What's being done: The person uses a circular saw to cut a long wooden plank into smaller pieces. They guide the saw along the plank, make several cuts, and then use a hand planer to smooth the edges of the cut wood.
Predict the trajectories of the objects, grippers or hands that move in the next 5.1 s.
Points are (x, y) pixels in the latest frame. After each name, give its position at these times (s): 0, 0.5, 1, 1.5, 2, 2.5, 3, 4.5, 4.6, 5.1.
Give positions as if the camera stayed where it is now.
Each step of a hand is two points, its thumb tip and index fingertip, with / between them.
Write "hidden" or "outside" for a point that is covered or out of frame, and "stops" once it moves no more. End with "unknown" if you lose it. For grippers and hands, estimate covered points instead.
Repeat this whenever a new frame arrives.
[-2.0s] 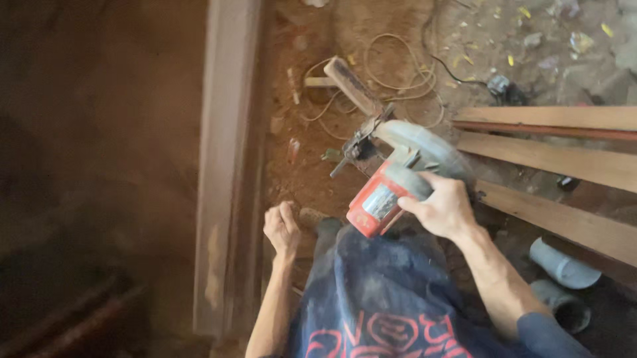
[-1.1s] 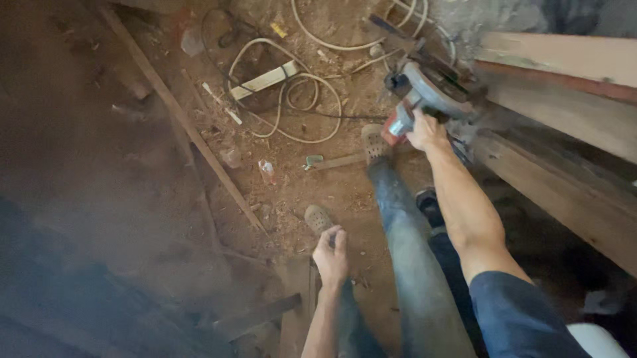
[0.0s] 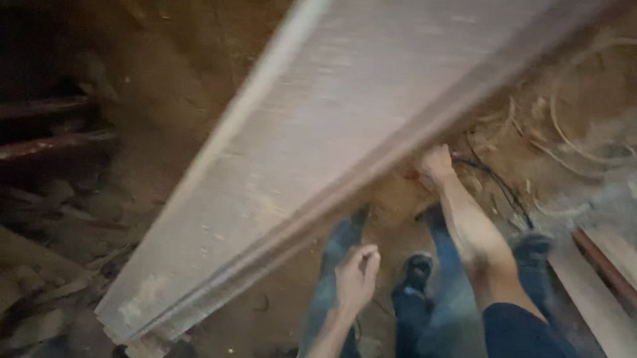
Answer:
red and grey circular saw: (423, 171) hidden hidden hidden hidden (402, 66) stops
left hand: (375, 256)/(373, 251) outside (366, 199)/(344, 152) (365, 209)/(353, 172) (448, 229)/(408, 188) (484, 214)/(468, 175) outside unknown
right hand: (420, 165)/(420, 150) (427, 177)/(438, 162) (406, 218)/(408, 190) (481, 204)/(491, 179) (535, 215)/(546, 192) (554, 267)/(566, 248) outside unknown

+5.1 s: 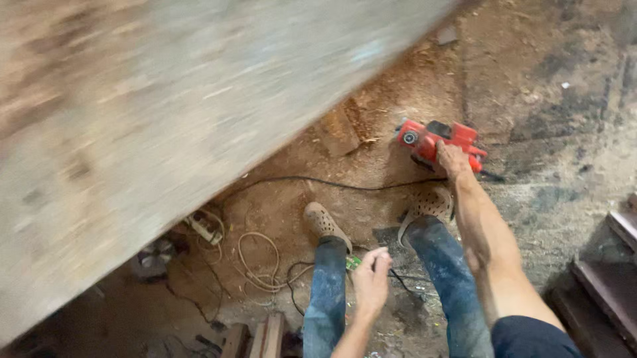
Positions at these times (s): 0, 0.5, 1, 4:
red electric hand planer: (440, 145) (360, 281) outside hidden
left hand: (383, 255)/(385, 250) (264, 321)/(267, 310) (56, 352)/(63, 347) outside/(65, 338)
right hand: (435, 147)/(435, 144) (320, 348)/(329, 329) outside unknown

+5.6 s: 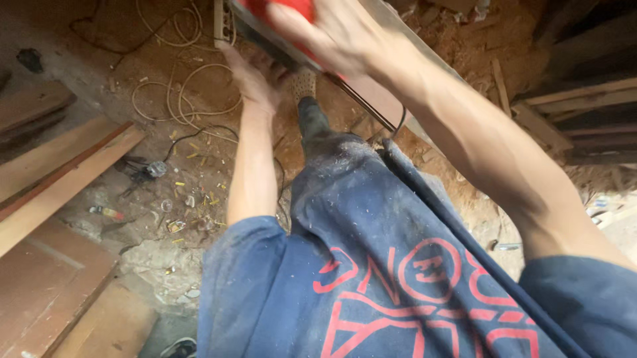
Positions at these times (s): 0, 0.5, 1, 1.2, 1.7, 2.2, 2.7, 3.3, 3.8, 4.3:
red electric hand planer: hidden (384, 117) (330, 54) (304, 23) (398, 118) (331, 65) (301, 60) (345, 42) (364, 37) (372, 22)
left hand: (222, 50)/(275, 31) (217, 32)/(257, 21) (245, 55)/(274, 52) (258, 49)/(273, 51) (294, 54)/(284, 53) (281, 65)/(285, 62) (284, 73)/(289, 74) (284, 55)/(287, 53) (307, 15)/(298, 10) (335, 21)/(330, 22)

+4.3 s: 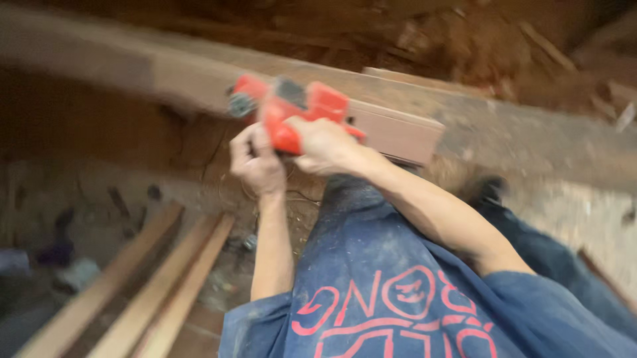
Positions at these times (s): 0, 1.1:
red electric hand planer: (289, 114) (263, 124)
left hand: (258, 133)/(258, 131) (397, 187)/(373, 174)
right hand: (293, 158)/(289, 133) (253, 160)/(259, 140)

